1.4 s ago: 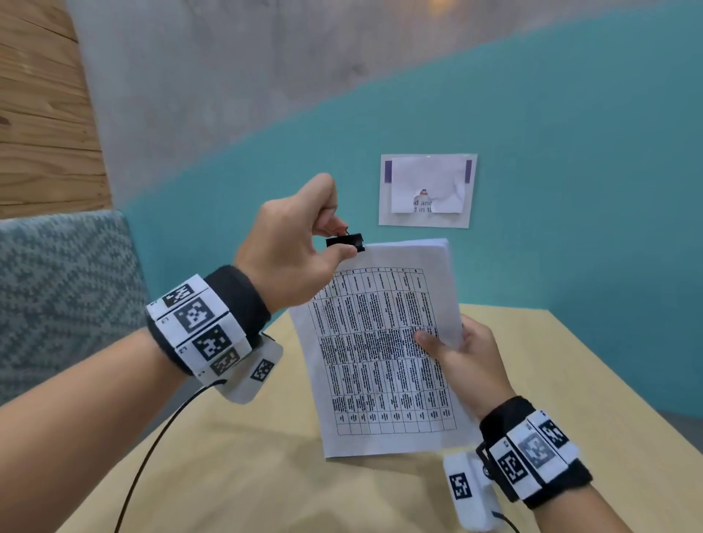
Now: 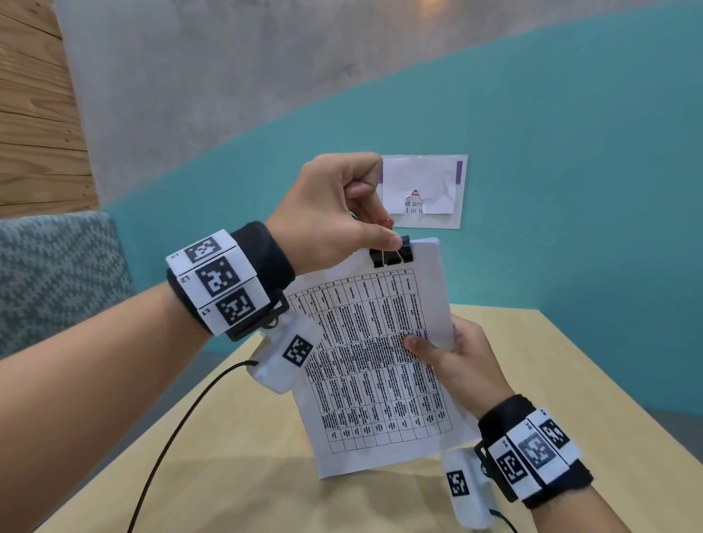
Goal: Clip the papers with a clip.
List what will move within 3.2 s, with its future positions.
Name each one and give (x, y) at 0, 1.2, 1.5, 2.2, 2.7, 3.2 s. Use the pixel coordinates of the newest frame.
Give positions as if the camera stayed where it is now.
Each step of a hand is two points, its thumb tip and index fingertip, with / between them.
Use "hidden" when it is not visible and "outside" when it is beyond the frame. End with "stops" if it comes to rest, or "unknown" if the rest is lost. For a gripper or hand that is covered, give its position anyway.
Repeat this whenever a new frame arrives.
stack of printed papers: (373, 355) (386, 354) (404, 357) (407, 473) (413, 441) outside
black binder clip: (391, 253) (404, 236) (467, 249) (444, 412) (447, 393) (461, 467)
left hand: (389, 245)/(344, 196) (406, 265)/(396, 226) (341, 335)/(328, 299) (359, 460)/(364, 419) (387, 485)/(379, 456) outside/(374, 532)
right hand: (406, 336)/(403, 321) (415, 328)/(415, 318) (446, 345)/(451, 326) (451, 477)/(453, 440) (446, 505)/(449, 471) outside

